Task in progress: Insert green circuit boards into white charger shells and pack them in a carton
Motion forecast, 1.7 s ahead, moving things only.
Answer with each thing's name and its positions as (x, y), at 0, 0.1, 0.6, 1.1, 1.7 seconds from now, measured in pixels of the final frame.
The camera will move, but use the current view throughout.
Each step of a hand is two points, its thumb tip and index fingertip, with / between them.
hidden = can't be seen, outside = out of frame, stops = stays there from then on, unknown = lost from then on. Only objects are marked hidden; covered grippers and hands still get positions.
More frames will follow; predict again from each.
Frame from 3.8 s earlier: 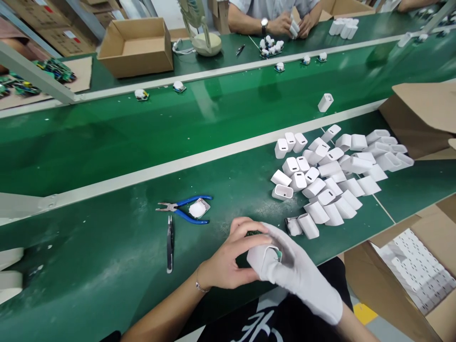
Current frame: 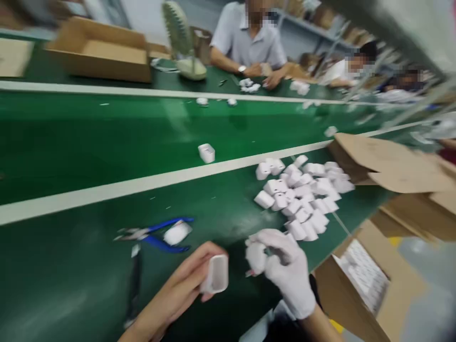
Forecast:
white charger shell: hidden (218, 278) (214, 285) (215, 285) (218, 293)
green circuit board with white pad: (256, 257) (246, 269) (222, 285) stops
right hand: (256, 258)/(251, 249) (253, 275)/(251, 251) (229, 298)/(226, 273) (232, 294)/(227, 274) (211, 281)/(211, 248)

